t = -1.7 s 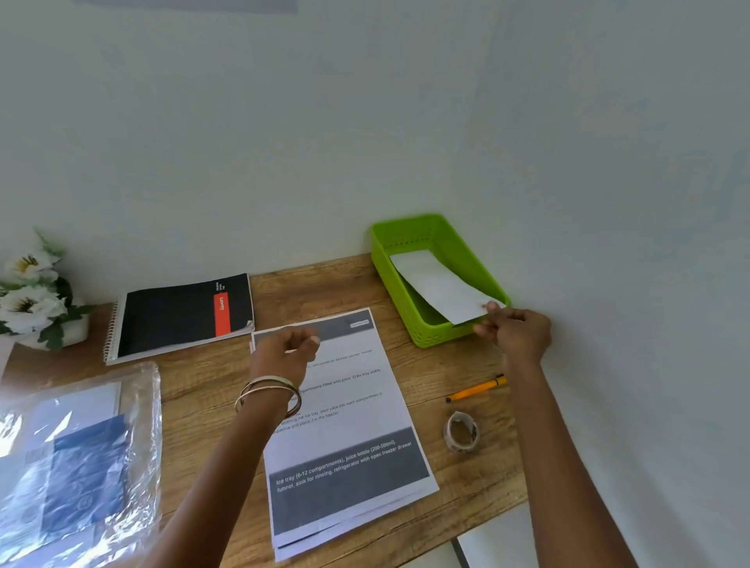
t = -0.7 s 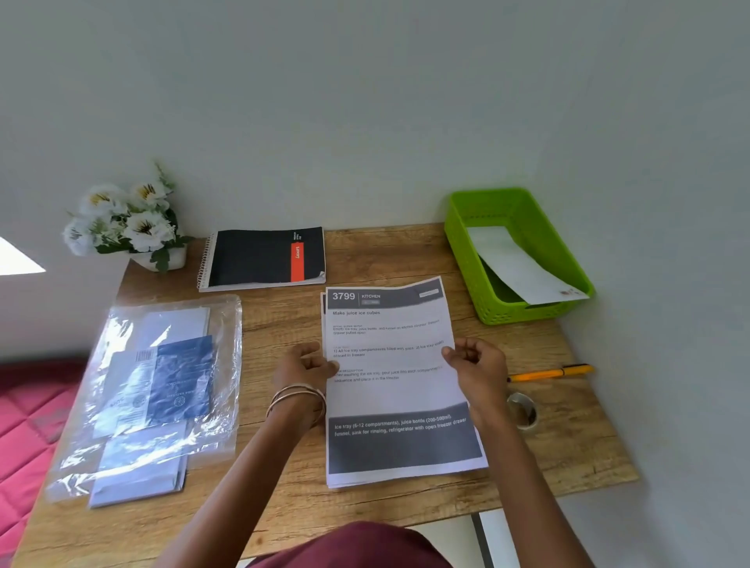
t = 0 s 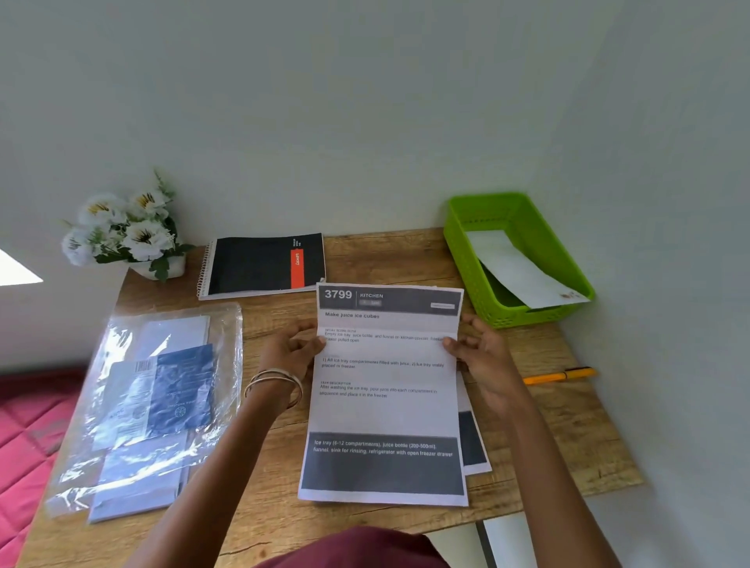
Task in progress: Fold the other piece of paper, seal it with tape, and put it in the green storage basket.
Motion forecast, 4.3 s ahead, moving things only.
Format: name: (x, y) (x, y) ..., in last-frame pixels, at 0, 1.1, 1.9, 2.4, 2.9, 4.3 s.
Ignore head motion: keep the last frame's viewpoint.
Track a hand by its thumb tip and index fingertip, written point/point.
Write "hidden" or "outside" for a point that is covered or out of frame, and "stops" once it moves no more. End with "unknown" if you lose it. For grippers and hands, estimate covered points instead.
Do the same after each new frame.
printed paper sheet numbered 3799: (386, 386) (377, 403) (380, 404) (380, 385) (373, 382) (375, 357)
left hand: (322, 338)/(319, 324) (332, 368)/(332, 341) (339, 383)/(335, 344) (335, 369)/(343, 358) (344, 423)/(334, 350) (330, 387)/(340, 372)
right hand: (441, 341)/(447, 317) (389, 360)/(372, 333) (380, 495)/(361, 410) (406, 415)/(400, 404) (370, 415)/(387, 364) (430, 370)/(422, 355)

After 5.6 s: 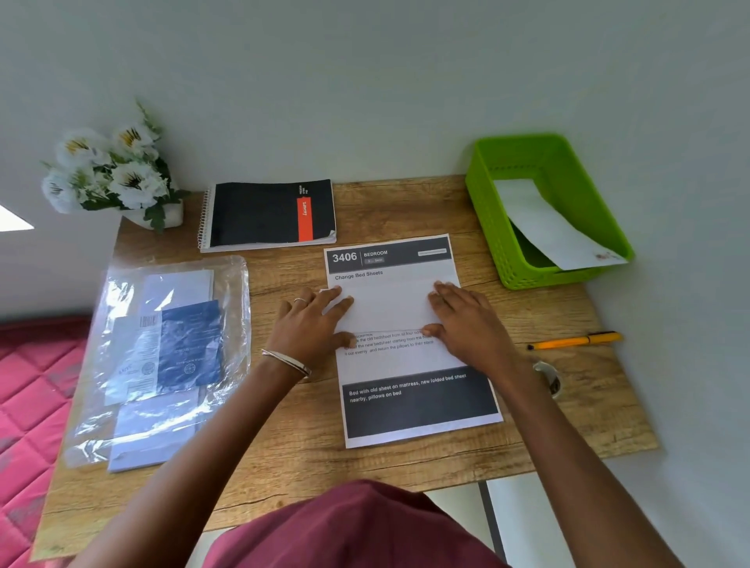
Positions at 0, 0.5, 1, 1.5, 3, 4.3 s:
printed paper sheet numbered 3799: (388, 307) (389, 303) (387, 330) (379, 332) (389, 335) (389, 335)
long white envelope: (165, 368) (165, 368) (165, 368) (165, 368) (165, 368) (164, 401)
left hand: (354, 334)/(348, 290) (339, 301)/(342, 290) (337, 334)/(319, 297) (337, 344)/(352, 315) (137, 476)/(143, 451) (101, 463)/(115, 420)
right hand: (425, 327)/(437, 299) (443, 289)/(440, 285) (439, 300)/(438, 290) (381, 343)/(381, 315) (230, 450)/(233, 432) (182, 437)/(186, 429)

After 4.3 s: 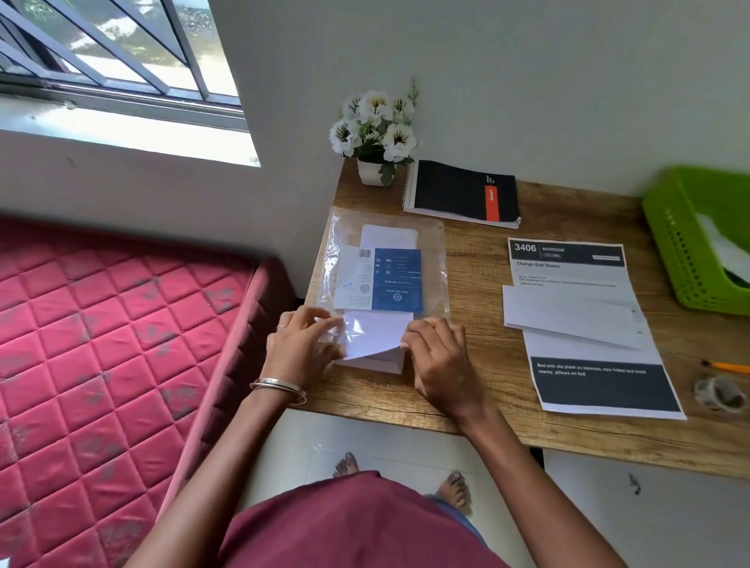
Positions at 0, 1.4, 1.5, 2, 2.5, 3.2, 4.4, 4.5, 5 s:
long white envelope: (379, 316) (452, 284) (463, 288) (550, 320) (534, 322) (525, 330) (514, 339) (514, 339) (502, 346)
left hand: (347, 345)/(343, 320) (333, 314)/(355, 289) (337, 306)/(363, 267) (553, 304)/(527, 270) (552, 313)/(572, 298) (529, 293)/(550, 284) (565, 377)/(565, 299) (565, 381)/(564, 302) (565, 383)/(568, 311)
right hand: (416, 341)/(408, 339) (598, 245)/(576, 247) (611, 260)/(589, 261) (687, 296)/(665, 295) (696, 303)/(706, 284) (655, 316)/(672, 283) (601, 337)/(602, 315) (599, 337)/(599, 316) (583, 341)/(587, 321)

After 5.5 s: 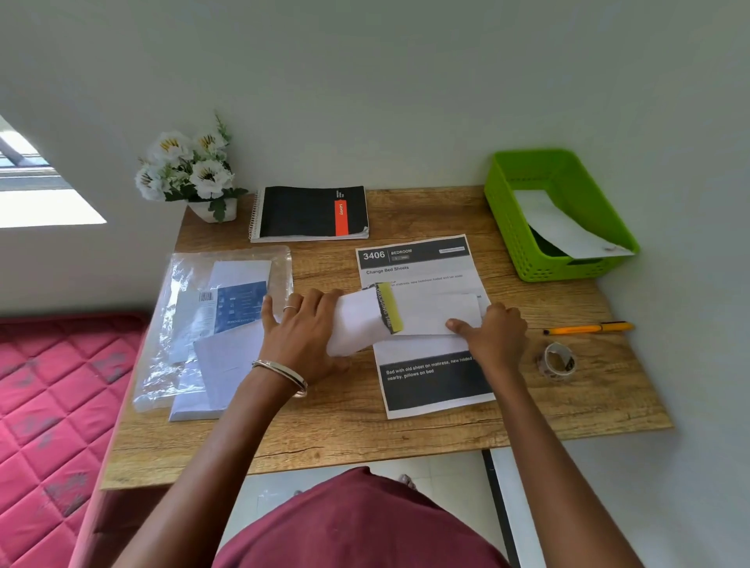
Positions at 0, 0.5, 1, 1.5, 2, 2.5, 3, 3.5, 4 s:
printed paper sheet numbered 3799: (427, 313) (424, 305) (448, 295) (449, 297) (445, 309) (438, 317) (414, 325) hidden hidden
long white envelope: (299, 345) (279, 348) (281, 350) (276, 359) (279, 359) (270, 365) (301, 369) (309, 370) (349, 389)
left hand: (353, 358)/(340, 287) (338, 360)/(324, 286) (339, 358)/(319, 285) (335, 368)/(314, 291) (336, 376)/(317, 292) (336, 380)/(315, 293) (358, 390)/(341, 299) (369, 392)/(348, 297) (364, 340)/(358, 300)
right hand: (447, 319)/(486, 318) (461, 308)/(468, 304) (497, 310)/(504, 291) (501, 306)/(504, 293) (496, 316)/(502, 296) (484, 318)/(485, 297) (423, 330)/(440, 316) (380, 348)/(374, 339) (408, 341)/(433, 312)

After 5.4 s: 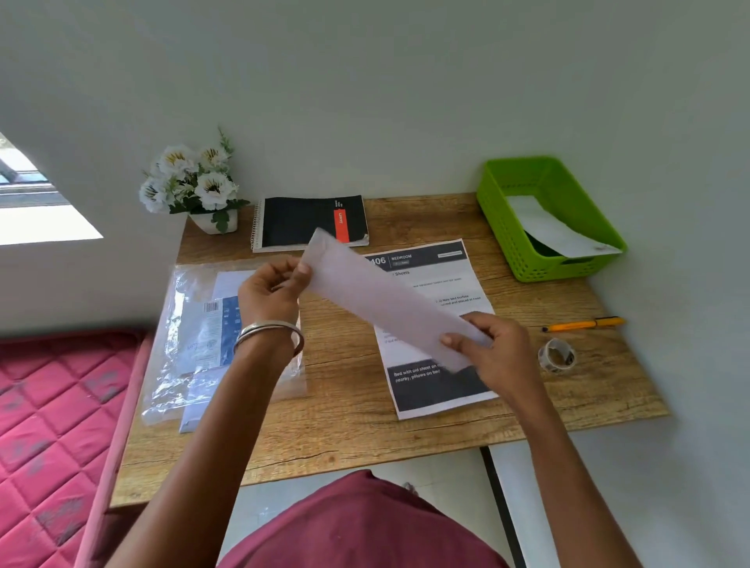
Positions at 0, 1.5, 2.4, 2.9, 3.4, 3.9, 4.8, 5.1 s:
long white envelope: (393, 305) (403, 341) (408, 341) (402, 337) stops
small roll of tape: (557, 356) (557, 356) (563, 356) (495, 343) (454, 346) (447, 354) (537, 344) (561, 349)
small orange stamp sticker: hidden hidden hidden hidden hidden (435, 359) (439, 343) (446, 334)
left hand: (307, 266)/(306, 264) (371, 357)/(377, 327) (459, 362)/(464, 348) (483, 343)/(485, 321) (443, 348)/(440, 334) (431, 346)/(428, 349) (432, 335)/(437, 332) (441, 339)/(446, 335)
right hand: (443, 335)/(446, 323) (439, 345)/(442, 327) (565, 378)/(561, 359) (497, 350)/(492, 336) (453, 368)/(453, 337) (449, 372)/(445, 346) (530, 353)/(534, 336) (557, 358)/(556, 349)

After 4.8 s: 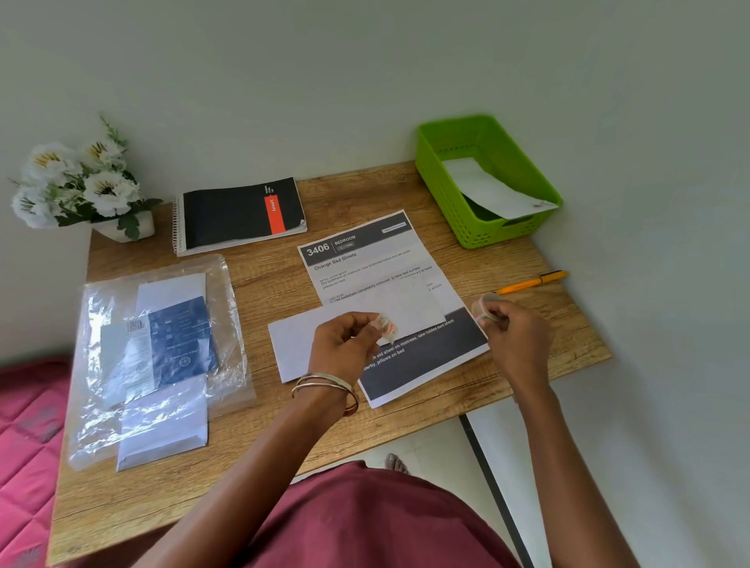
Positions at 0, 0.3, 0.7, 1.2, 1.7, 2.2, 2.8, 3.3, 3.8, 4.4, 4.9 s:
small roll of tape: (486, 310) (510, 311) stops
small orange stamp sticker: (386, 328) (392, 317) (393, 300) (416, 288) stops
left hand: (377, 321)/(383, 317) (388, 323)/(392, 319) (397, 306)/(394, 308) (392, 308)/(391, 303) (401, 285)/(400, 280) (408, 279)/(403, 276) (411, 282)/(403, 277) (411, 287)/(405, 277) (409, 297)/(400, 278) (376, 310)/(367, 276) (345, 326)/(335, 287)
right hand: (480, 321)/(483, 303) (507, 321)/(505, 312) (433, 309)/(436, 294) (418, 287)/(419, 286) (416, 284)/(419, 276) (413, 284)/(425, 262) (407, 276)/(427, 268) (417, 293)/(427, 269) (406, 283)/(424, 265) (417, 312)/(435, 279) (420, 314)/(437, 291)

